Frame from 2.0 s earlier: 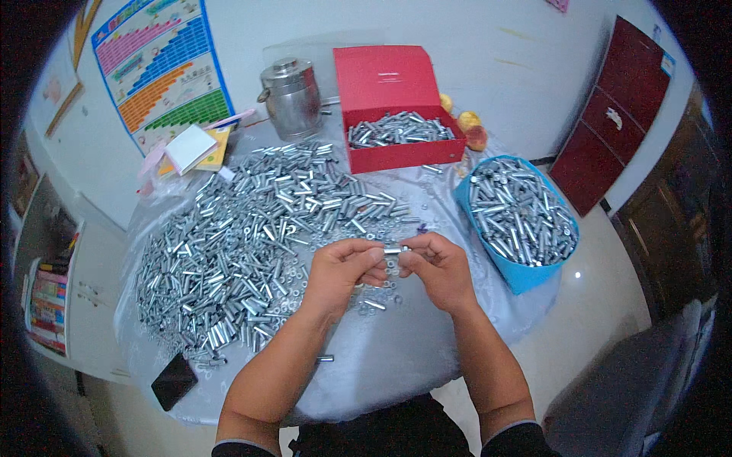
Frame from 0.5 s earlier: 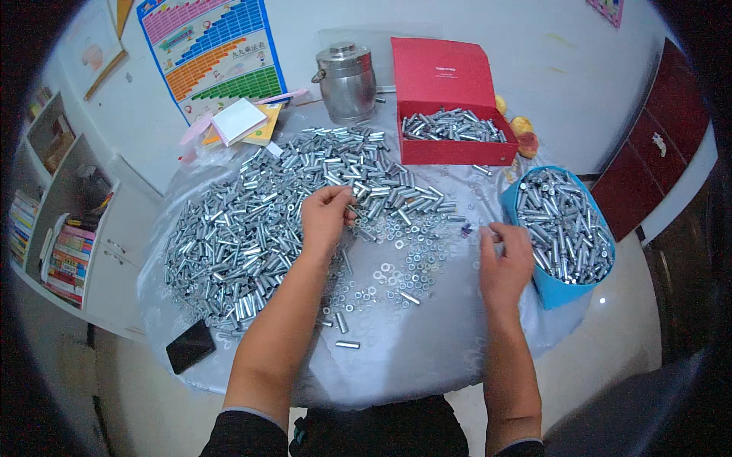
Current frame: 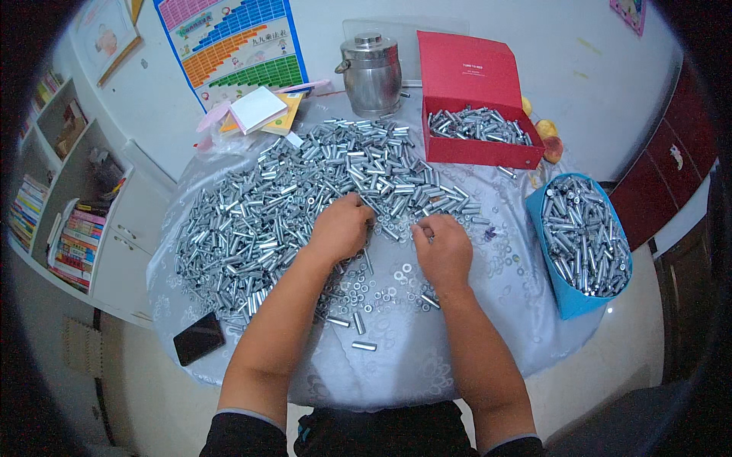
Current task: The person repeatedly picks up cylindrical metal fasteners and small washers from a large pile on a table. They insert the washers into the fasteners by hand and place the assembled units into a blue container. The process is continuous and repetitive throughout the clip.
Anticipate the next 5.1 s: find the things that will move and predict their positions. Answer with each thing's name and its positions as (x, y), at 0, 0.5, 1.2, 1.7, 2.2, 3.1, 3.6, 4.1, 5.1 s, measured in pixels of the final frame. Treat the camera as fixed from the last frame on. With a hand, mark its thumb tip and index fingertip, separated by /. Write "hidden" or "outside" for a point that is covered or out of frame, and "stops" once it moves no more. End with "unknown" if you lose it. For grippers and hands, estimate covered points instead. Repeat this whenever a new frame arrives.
silver threaded bolt: hidden (356, 224) (369, 229) (373, 234) (376, 234) (366, 224) (365, 225) (376, 231) (379, 233)
silver metal sleeve: hidden (391, 235) (394, 234) (395, 241) (397, 242) (370, 223) (368, 224) (379, 231) (383, 233)
left hand: (363, 224)/(369, 221) (359, 227)/(358, 215) (347, 225)/(351, 215) (354, 228)/(357, 217) (361, 232)/(364, 222) (353, 227)/(360, 221) (353, 228)/(359, 222) (363, 231)/(371, 227) (365, 231)/(374, 231)
right hand: (416, 230)/(424, 228) (396, 243)/(400, 231) (390, 248)/(390, 231) (391, 251)/(393, 236) (393, 249)/(394, 235) (426, 233)/(428, 229) (408, 247)/(413, 239) (410, 227)/(406, 234) (402, 236)/(399, 230)

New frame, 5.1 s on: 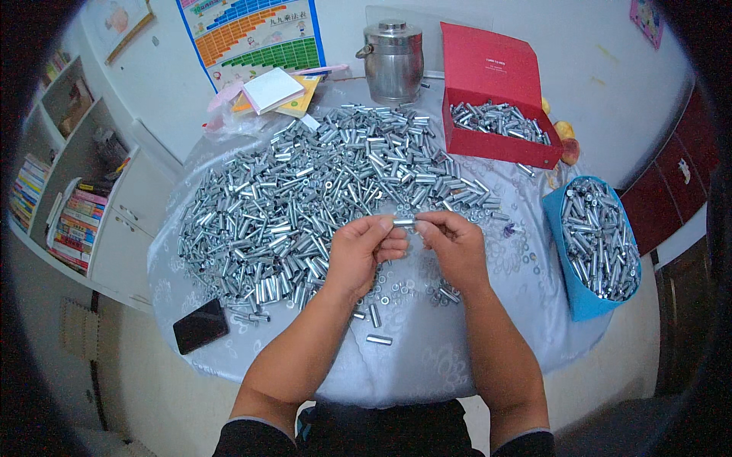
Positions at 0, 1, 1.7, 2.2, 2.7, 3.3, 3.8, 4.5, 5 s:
small hex nut: hidden hidden hidden hidden hidden (440, 215) (427, 220) (424, 223) (428, 227)
right hand: (423, 227)/(419, 220) (435, 223)/(430, 224) (426, 228)/(427, 223) (455, 241)/(457, 235) (458, 256)/(456, 250) (441, 226)/(441, 216) (429, 228)/(431, 218) (426, 228)/(427, 226) (429, 229)/(429, 238)

